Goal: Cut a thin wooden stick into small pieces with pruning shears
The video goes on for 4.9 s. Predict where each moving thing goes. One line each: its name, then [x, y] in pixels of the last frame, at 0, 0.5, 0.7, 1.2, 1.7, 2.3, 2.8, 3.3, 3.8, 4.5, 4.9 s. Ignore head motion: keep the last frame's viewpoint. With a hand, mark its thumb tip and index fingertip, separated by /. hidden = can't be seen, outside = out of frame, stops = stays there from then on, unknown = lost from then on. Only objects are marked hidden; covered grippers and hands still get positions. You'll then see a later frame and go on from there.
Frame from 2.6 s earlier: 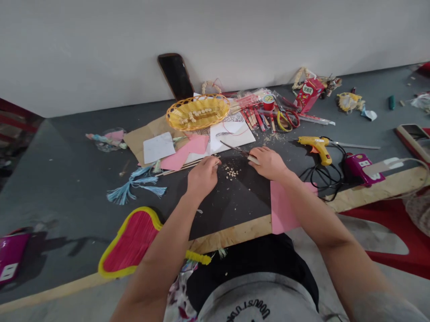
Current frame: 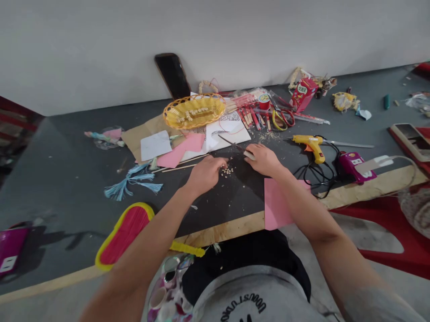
pruning shears with red and white handles: [243, 152] [243, 151] [245, 144] [237, 148] [229, 161] [228, 163] stops
short thin wooden stick: hidden hidden [215, 161] [203, 160] [200, 164] [200, 166] [202, 166] stops
left hand: [218, 167]/[227, 168] [218, 171]/[227, 172] [216, 164]/[219, 158] [204, 161]/[212, 156] [203, 162]/[208, 166] [207, 162]/[211, 168] [208, 163]/[213, 171] [209, 166]/[210, 175] [210, 164]/[212, 168] [210, 166]/[211, 171] [209, 167]/[212, 172]
right hand: [247, 158]/[246, 155] [248, 159]/[247, 156] [247, 154]/[248, 152] [242, 162]/[236, 155] [243, 167]/[232, 163] [241, 169]/[234, 160] [243, 169]/[229, 155] [245, 173]/[227, 154] [243, 168]/[230, 154] [241, 171]/[233, 164] [241, 171]/[229, 155]

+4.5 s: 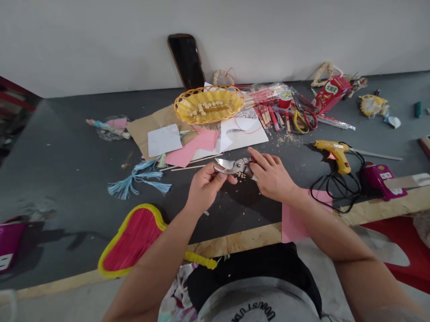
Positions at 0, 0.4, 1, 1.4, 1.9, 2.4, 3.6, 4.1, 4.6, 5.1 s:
pruning shears with red and white handles: [245, 167] [244, 169] [245, 168] [245, 169] [245, 172] [246, 169] [246, 174] [265, 155] [261, 155] [265, 156]
right hand: [258, 176]/[249, 167] [258, 176]/[246, 158] [263, 178]/[244, 155] [261, 178]/[243, 157] [263, 177]/[242, 160] [263, 177]/[244, 156] [264, 179]/[242, 163] [267, 166]/[265, 148] [260, 151]/[252, 149] [250, 148]/[248, 150]

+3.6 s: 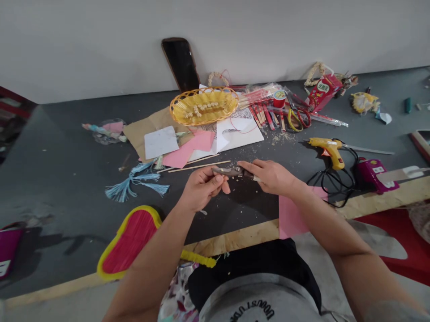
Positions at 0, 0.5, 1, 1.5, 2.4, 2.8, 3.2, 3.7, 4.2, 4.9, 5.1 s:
pruning shears with red and white handles: [242, 173] [261, 154] [257, 154] [260, 155] [260, 155] [264, 155] [278, 132] [245, 152] [252, 148] [229, 164] [225, 166]
short thin wooden stick: [220, 174] [223, 170] [221, 168] [220, 168] [215, 162] [216, 162] [219, 164] [213, 164] [218, 166] [222, 178] [224, 178]
left hand: [228, 177]/[226, 180] [229, 170]/[225, 173] [227, 167]/[222, 170] [228, 168]/[223, 170] [220, 163]/[221, 164] [221, 163]/[221, 164] [224, 164]/[227, 165] [218, 164]/[221, 164] [221, 166]/[224, 167] [239, 180]/[236, 183] [236, 177]/[235, 180]
right hand: [260, 177]/[238, 162] [263, 165]/[260, 147] [255, 150]/[248, 149] [245, 148]/[243, 149] [263, 161]/[256, 159] [269, 163]/[270, 162] [274, 156]/[280, 153] [257, 166]/[245, 158] [257, 159]/[252, 158] [240, 185]/[230, 168] [234, 192]/[228, 171]

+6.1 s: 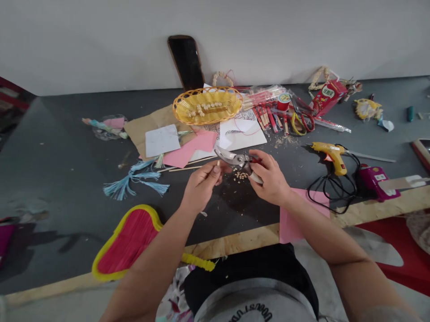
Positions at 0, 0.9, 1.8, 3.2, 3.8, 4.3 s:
short thin wooden stick: [218, 165] [214, 170] [219, 171] [217, 173] [217, 175] [218, 171]
left hand: [222, 165]/[227, 168] [225, 168]/[225, 171] [229, 171]/[229, 172] [227, 172]/[225, 176] [228, 173]/[228, 179] [227, 170]/[226, 172]
right hand: [251, 177]/[247, 172] [251, 180]/[244, 170] [255, 178]/[244, 157] [253, 179]/[245, 171] [250, 180]/[242, 159] [252, 178]/[246, 167]

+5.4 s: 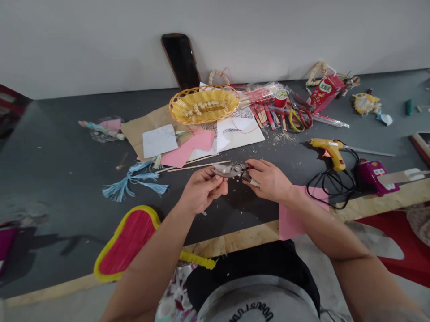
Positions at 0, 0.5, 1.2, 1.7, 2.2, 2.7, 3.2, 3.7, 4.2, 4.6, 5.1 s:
pruning shears with red and white handles: [243, 172] [243, 168] [243, 171] [240, 179] [260, 157] [261, 164] [265, 171] stops
short thin wooden stick: [218, 176] [216, 173] [219, 176] [216, 180] [221, 168] [215, 167] [215, 166] [225, 170] [221, 167] [220, 166] [218, 165]
left hand: [228, 177]/[223, 183] [226, 171]/[225, 174] [227, 176]/[223, 181] [226, 179]/[221, 182] [226, 169]/[221, 172] [223, 167]/[218, 169] [223, 167]/[219, 170] [231, 172]/[230, 175] [229, 169]/[228, 172] [227, 167]/[226, 172] [224, 164]/[225, 170]
right hand: [245, 180]/[245, 178] [251, 177]/[245, 172] [247, 179]/[246, 176] [243, 182]/[248, 182] [259, 168]/[263, 162] [264, 162]/[267, 155] [240, 146]/[242, 146] [244, 146]/[243, 148] [243, 148]/[242, 150] [243, 166]/[240, 170] [265, 164]/[263, 161]

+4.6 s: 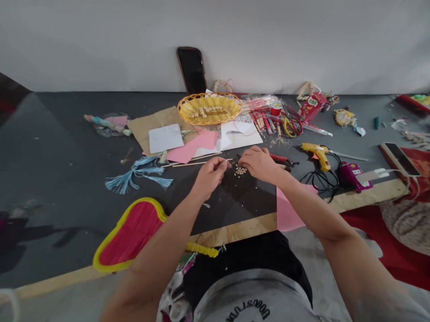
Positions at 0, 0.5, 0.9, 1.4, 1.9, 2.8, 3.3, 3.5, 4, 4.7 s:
pruning shears with red and white handles: [271, 158] [271, 158] [270, 156] [282, 124] [258, 142] [251, 149] [253, 151] stops
right hand: [244, 164]/[240, 168] [263, 163]/[261, 160] [268, 160]/[269, 160] [267, 159]/[265, 150] [262, 169]/[250, 161] [257, 174]/[247, 165] [253, 174]/[247, 153] [256, 172]/[246, 156] [258, 174]/[246, 153] [256, 172]/[247, 158]

